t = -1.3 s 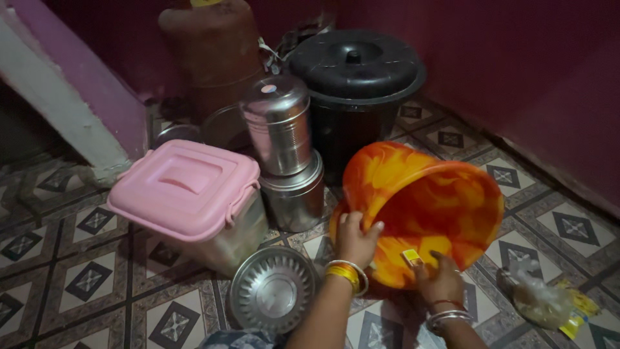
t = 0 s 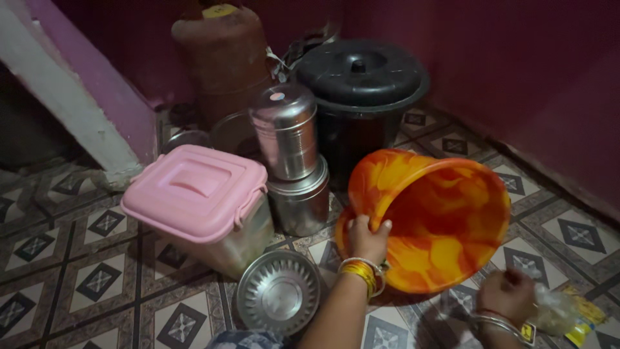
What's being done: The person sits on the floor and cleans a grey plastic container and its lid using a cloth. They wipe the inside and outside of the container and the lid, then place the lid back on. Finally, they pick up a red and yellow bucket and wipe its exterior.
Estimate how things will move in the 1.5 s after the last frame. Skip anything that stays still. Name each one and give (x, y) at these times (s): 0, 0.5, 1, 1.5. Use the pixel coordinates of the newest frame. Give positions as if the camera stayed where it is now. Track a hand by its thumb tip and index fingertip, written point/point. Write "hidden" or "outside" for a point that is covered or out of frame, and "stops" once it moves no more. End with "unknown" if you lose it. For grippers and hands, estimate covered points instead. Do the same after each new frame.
red and yellow plastic bucket: (428, 218) (434, 212) (561, 192) (613, 184)
small greenish cloth: hidden (409, 289) (433, 284) (488, 299)
left hand: (389, 223)/(372, 220) (417, 254)/(404, 235) (449, 242)/(426, 228) (506, 253)/(486, 254)
right hand: (495, 266)/(509, 269) (489, 209)/(484, 214) (559, 221)/(545, 214) (590, 235)/(576, 224)

